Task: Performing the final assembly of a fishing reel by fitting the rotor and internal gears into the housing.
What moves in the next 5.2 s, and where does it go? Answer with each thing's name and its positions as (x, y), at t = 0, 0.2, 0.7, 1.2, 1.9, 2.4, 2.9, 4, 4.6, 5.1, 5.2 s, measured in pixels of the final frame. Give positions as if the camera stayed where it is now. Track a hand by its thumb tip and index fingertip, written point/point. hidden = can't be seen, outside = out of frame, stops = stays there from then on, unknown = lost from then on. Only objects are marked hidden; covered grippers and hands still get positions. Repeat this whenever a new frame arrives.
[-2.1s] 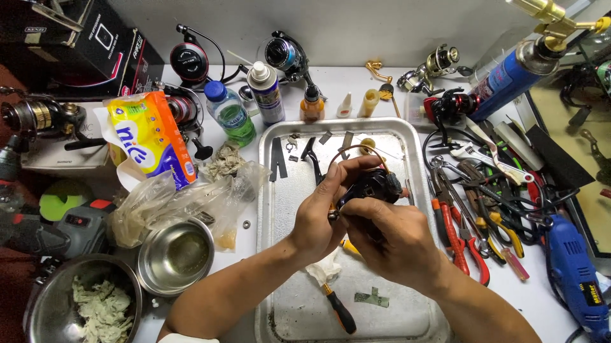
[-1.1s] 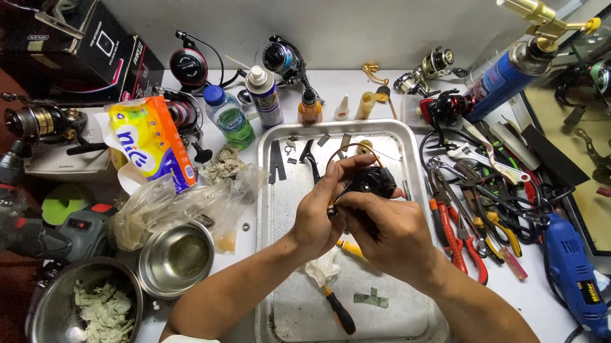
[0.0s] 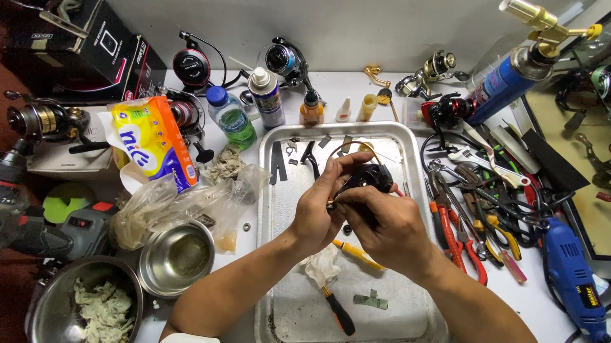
purple reel rotor with gold bail wire: (366, 180) (367, 178) (364, 180) (364, 180) (358, 180) (355, 181) (357, 190) stops
left hand: (329, 164)/(373, 154) (331, 165)/(374, 153) (328, 163)/(367, 151) (328, 161)/(366, 149) (320, 160)/(361, 146) (313, 156)/(362, 150) (315, 176)/(359, 158) (305, 183)/(357, 170) (314, 184)/(362, 176) (330, 174)/(366, 178) (331, 173)/(366, 178)
right hand: (344, 204)/(336, 195) (345, 204)/(336, 194) (345, 208)/(336, 197) (343, 206)/(337, 195) (356, 210)/(355, 203) (369, 222)/(369, 218) (345, 222)/(340, 210) (355, 222)/(353, 214) (342, 223)/(340, 214) (342, 218)/(340, 212) (341, 218)/(340, 211)

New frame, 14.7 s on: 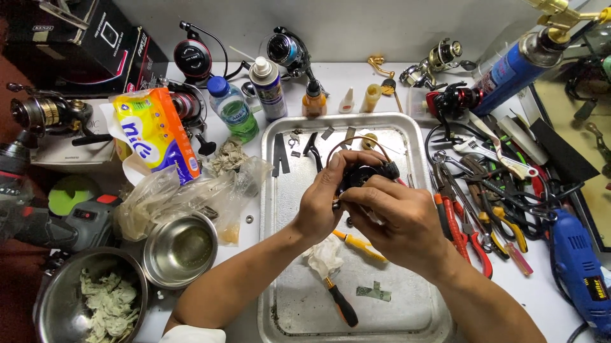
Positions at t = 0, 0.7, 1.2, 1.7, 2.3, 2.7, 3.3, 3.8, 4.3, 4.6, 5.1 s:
purple reel rotor with gold bail wire: (362, 176) (363, 179) (356, 176) (359, 178) (348, 180) (345, 181) (351, 181) (358, 196) (364, 197) (370, 192) (352, 178)
small thin gray tool: hidden (394, 204) hidden hidden hidden hidden hidden hidden (410, 203) hidden hidden
left hand: (334, 158)/(377, 158) (331, 145)/(373, 157) (322, 143)/(360, 152) (321, 148)/(358, 156) (314, 147)/(351, 148) (311, 151)/(350, 153) (316, 175)/(333, 144) (315, 173)/(352, 151) (334, 158)/(382, 147) (337, 149)/(371, 139) (336, 148)/(363, 143)
right hand: (349, 201)/(338, 199) (402, 202)/(403, 197) (366, 238)/(372, 241) (346, 245)/(344, 246) (372, 232)/(378, 234) (356, 238)/(360, 230) (345, 226)/(347, 234) (362, 222)/(369, 171) (362, 222)/(391, 165) (355, 201)/(385, 173) (346, 204)/(373, 180)

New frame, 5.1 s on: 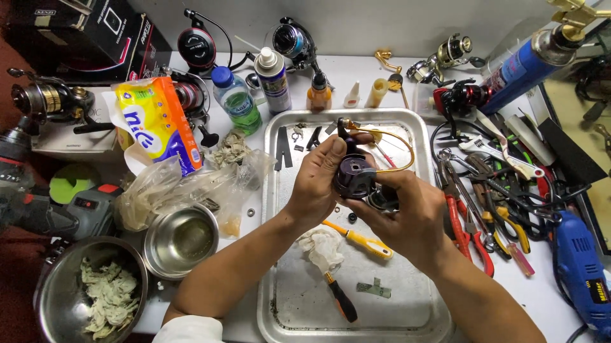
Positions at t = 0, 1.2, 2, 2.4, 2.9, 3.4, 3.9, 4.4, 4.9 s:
purple reel rotor with gold bail wire: (356, 174) (353, 192) (355, 194) (355, 195) (356, 196) (358, 198) stops
left hand: (341, 143)/(368, 139) (331, 160)/(363, 157) (331, 163)/(362, 157) (330, 164)/(360, 158) (325, 166)/(358, 162) (325, 170)/(353, 163) (326, 176)/(354, 167) (326, 170)/(355, 166) (326, 170)/(360, 168)
right hand: (349, 200)/(377, 177) (347, 213)/(368, 200) (347, 218)/(369, 203) (348, 222)/(369, 202) (346, 225)/(369, 200) (348, 225)/(372, 198) (351, 229)/(375, 198) (349, 231)/(371, 199) (349, 229)/(366, 202)

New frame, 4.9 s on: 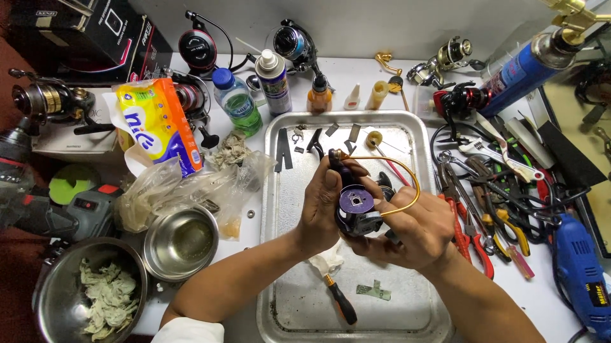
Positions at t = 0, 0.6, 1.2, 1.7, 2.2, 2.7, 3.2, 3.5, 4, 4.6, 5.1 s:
purple reel rotor with gold bail wire: (357, 204) (356, 205) (371, 220) (374, 224) (371, 225) (370, 228) (368, 232) (368, 232) stops
small thin gray tool: hidden hidden (458, 192) (443, 206) (436, 210) (439, 210) (441, 210) (438, 213) (438, 205) stops
left hand: (328, 173)/(361, 171) (328, 173)/(359, 169) (360, 193)/(389, 188) (363, 198)/(396, 192) (375, 195)/(391, 184) (372, 193)/(390, 191) (367, 198)/(386, 190) (366, 199)/(384, 191) (365, 198)/(383, 191) stops
right hand: (350, 232)/(367, 205) (356, 236)/(368, 203) (429, 194)/(430, 169) (398, 201)/(400, 190) (391, 191)/(389, 177) (395, 190)/(394, 181) (388, 193)/(391, 183) (388, 192)/(389, 190) (384, 191)/(391, 181) stops

